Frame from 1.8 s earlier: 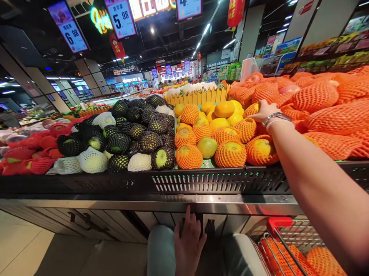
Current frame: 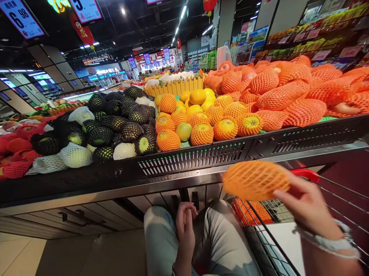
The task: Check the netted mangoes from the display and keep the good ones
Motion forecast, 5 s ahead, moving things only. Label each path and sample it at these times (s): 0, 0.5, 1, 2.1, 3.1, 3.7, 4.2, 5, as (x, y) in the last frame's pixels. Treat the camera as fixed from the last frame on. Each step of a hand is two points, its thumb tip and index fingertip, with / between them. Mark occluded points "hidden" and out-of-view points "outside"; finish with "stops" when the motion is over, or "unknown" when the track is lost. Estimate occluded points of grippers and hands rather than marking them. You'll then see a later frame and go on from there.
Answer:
yellow mango: hidden hidden hidden hidden hidden (222, 165) (228, 186) (213, 192)
orange foam net sleeve: (255, 180) (197, 213) (197, 214) (196, 202) (189, 199) (183, 195) (203, 205) (197, 205)
left hand: (188, 209)/(192, 207) (173, 216)/(179, 210) (179, 203)/(186, 196) (179, 199)/(182, 194) (172, 197)/(179, 188) (164, 197)/(175, 187) (186, 201)/(197, 194) (176, 208)/(182, 198)
right hand: (273, 188)/(266, 175) (209, 218)/(207, 223) (202, 219)/(209, 227) (196, 95)/(195, 95) unknown

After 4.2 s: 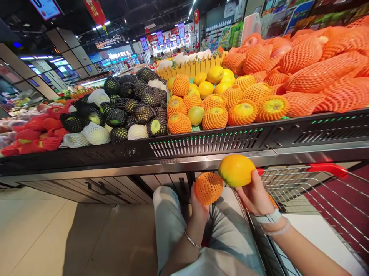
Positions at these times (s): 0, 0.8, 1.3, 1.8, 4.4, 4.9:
yellow mango: (236, 170) (220, 176) (225, 172) (222, 174) (197, 184) (202, 188)
orange foam net sleeve: (208, 188) (202, 188) (203, 180) (206, 189) (193, 191) (202, 190)
left hand: (192, 182)/(203, 177) (182, 187)/(188, 179) (185, 187)/(189, 184) (201, 197)/(204, 196) (205, 192)/(190, 176) unknown
right hand: (250, 168)/(237, 162) (226, 171)/(219, 168) (232, 168)/(224, 164) (229, 167)/(219, 165) (205, 192)/(209, 194) (212, 183)/(209, 178)

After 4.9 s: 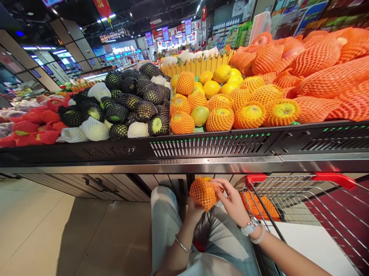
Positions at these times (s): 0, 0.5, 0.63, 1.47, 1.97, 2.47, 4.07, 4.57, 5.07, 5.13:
yellow mango: (202, 192) (196, 187) (192, 187) (196, 188) (208, 193) (211, 187) (218, 206) (217, 201) stops
orange foam net sleeve: (202, 193) (196, 189) (192, 188) (197, 189) (208, 193) (212, 188) (218, 205) (217, 201) stops
right hand: (214, 187)/(211, 182) (206, 190)/(209, 178) (202, 194)/(206, 184) (217, 182)/(215, 182) (214, 179)/(205, 177) (216, 177)/(206, 176) (208, 191)/(206, 197) unknown

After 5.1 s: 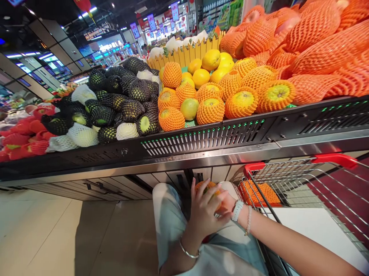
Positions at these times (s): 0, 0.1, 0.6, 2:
yellow mango: (209, 195) (211, 196) (202, 191) (205, 199)
left hand: (231, 213)/(227, 194) (226, 205)/(225, 191) (196, 189)/(198, 178) unknown
right hand: (207, 182)/(203, 187) (207, 182)/(203, 187) (207, 179)/(198, 181) (201, 201)/(195, 190)

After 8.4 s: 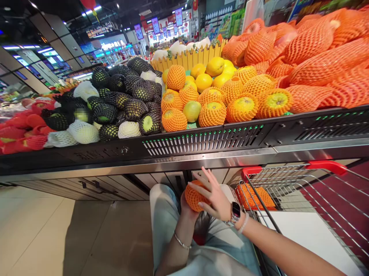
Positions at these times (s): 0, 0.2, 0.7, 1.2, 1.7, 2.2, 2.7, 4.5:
yellow mango: (196, 195) (197, 201) (203, 187) (206, 72) (208, 76) (206, 79) (203, 82) (203, 82)
orange foam net sleeve: (196, 195) (197, 201) (203, 187) (207, 72) (209, 76) (206, 80) (203, 83) (203, 83)
orange foam net sleeve: (257, 197) (257, 197) (257, 197) (257, 197) (257, 197) (257, 197) (253, 195) (204, 192)
left hand: (190, 188)/(195, 184) (196, 189)/(198, 187) (198, 189)/(197, 181) (210, 89)/(186, 62) (211, 82)/(201, 70) (221, 60)/(204, 55) (194, 192)/(194, 193) (182, 188)/(189, 186)
right hand: (198, 201)/(189, 182) (196, 200)/(187, 195) (212, 178)/(199, 172) (213, 175)/(209, 163) (213, 175)/(207, 170) (291, 163)/(282, 163) (251, 187)/(258, 194) (206, 197)/(206, 199)

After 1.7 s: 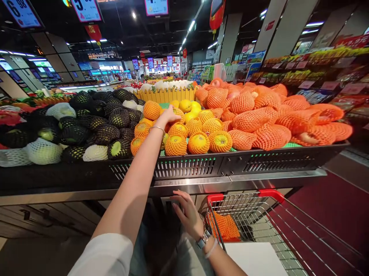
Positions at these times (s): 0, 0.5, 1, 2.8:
orange foam net sleeve: (224, 226) (224, 226) (221, 226) (166, 224)
left hand: (180, 119)/(173, 109) (184, 107)/(174, 100) (156, 225)/(155, 225) (140, 220)/(150, 218)
right hand: (174, 204)/(170, 199) (239, 194)/(236, 194) (216, 216)/(222, 224) (159, 231)/(161, 233)

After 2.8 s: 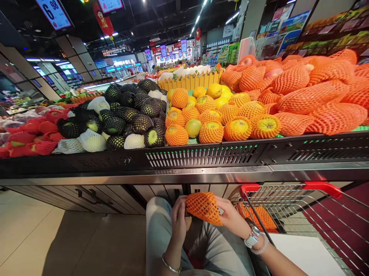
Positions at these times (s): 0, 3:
right hand: (205, 212)/(205, 214) (174, 104)/(173, 101)

